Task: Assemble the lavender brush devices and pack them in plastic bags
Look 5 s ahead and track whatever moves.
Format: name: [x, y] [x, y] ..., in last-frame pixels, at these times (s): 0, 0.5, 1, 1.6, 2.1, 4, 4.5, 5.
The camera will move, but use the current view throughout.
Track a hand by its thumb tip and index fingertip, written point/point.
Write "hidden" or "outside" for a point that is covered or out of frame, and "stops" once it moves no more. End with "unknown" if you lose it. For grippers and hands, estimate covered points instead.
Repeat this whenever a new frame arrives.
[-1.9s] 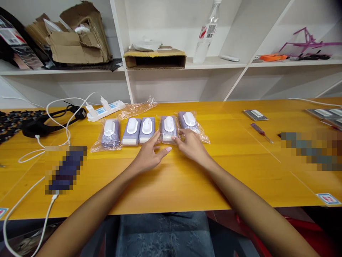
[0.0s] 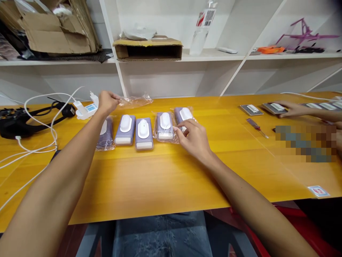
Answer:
clear plastic bag: [135, 101] [166, 97] [171, 124] [184, 164] [159, 155] [187, 196] [176, 184] [191, 173]
left hand: [120, 101]/[120, 101] [167, 120]/[168, 128] [171, 152]/[175, 153] [172, 167]/[176, 133] [159, 155]/[164, 126] [162, 159]/[172, 140] [171, 164]/[182, 146] [152, 155]/[173, 133]
right hand: [175, 128]/[176, 129] [175, 129]/[174, 123] [171, 130]/[167, 131] [171, 150]/[173, 152] [167, 138]/[177, 139] [141, 143]/[138, 129] unknown

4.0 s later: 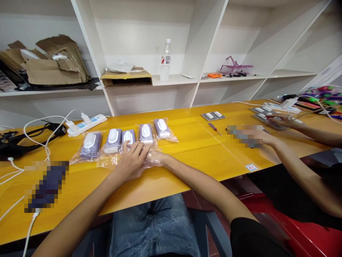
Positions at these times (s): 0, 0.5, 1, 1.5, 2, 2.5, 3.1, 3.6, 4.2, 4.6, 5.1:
lavender brush device: [128, 140] [128, 140] [128, 140] [128, 140] [128, 140] [128, 140] [128, 140] [128, 140] [130, 150] [131, 155] [133, 159]
clear plastic bag: [136, 158] [134, 160] [143, 154] [142, 153] [141, 152] [136, 146] [129, 136] [126, 130] [123, 128] [123, 128] [127, 135]
left hand: [145, 162]/[150, 145] [151, 165]/[157, 148] [137, 160]/[149, 139] [132, 152]/[142, 136] [133, 151]/[141, 135] [129, 151]/[134, 132] [119, 146]/[120, 127] [117, 143]/[115, 125] [115, 140]/[109, 122] [116, 140]/[110, 122] [120, 146]/[115, 124]

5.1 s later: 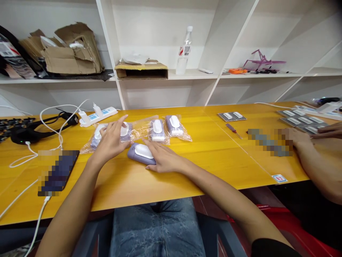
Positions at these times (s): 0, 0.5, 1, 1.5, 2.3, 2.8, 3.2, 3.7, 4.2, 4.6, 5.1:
lavender brush device: [143, 153] [166, 144] [180, 139] [168, 145] [162, 148] [158, 151] [153, 151] [150, 152] [150, 153] [148, 153] [143, 153]
clear plastic bag: [138, 128] [135, 130] [135, 144] [134, 151] [127, 156] [117, 159] [113, 161] stops
left hand: [130, 139]/[127, 116] [129, 143]/[124, 123] [132, 152]/[130, 135] [138, 153]/[135, 141] [140, 149]/[138, 145] [141, 143]/[141, 147] [143, 145]/[145, 147] [145, 150]/[147, 146] [145, 151]/[146, 148] [145, 153]/[146, 148] [145, 152]/[147, 146]
right hand: [148, 168]/[140, 141] [175, 158]/[162, 136] [187, 149]/[171, 132] [178, 156]/[165, 138] [170, 159]/[161, 142] [165, 163]/[155, 144] [160, 164]/[149, 144] [154, 166]/[147, 144] [162, 167]/[153, 145] [157, 165]/[149, 144] [148, 166]/[148, 139]

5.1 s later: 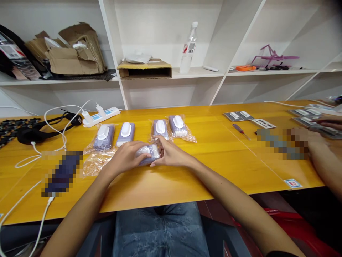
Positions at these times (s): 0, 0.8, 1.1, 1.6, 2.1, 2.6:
lavender brush device: [145, 155] [138, 157] [139, 153] [141, 159] [143, 157] [149, 149]
clear plastic bag: [115, 160] [128, 158] [134, 153] [139, 159] [142, 160] [149, 146]
left hand: [148, 154]/[150, 147] [140, 138]/[143, 141] [133, 131]/[136, 137] [139, 133]/[140, 140] [139, 130]/[145, 132] [137, 134]/[147, 134]
right hand: [150, 167]/[151, 140] [156, 147]/[153, 134] [155, 150]/[151, 137] [145, 172]/[149, 154] [147, 162]/[147, 146] [154, 149]/[156, 140]

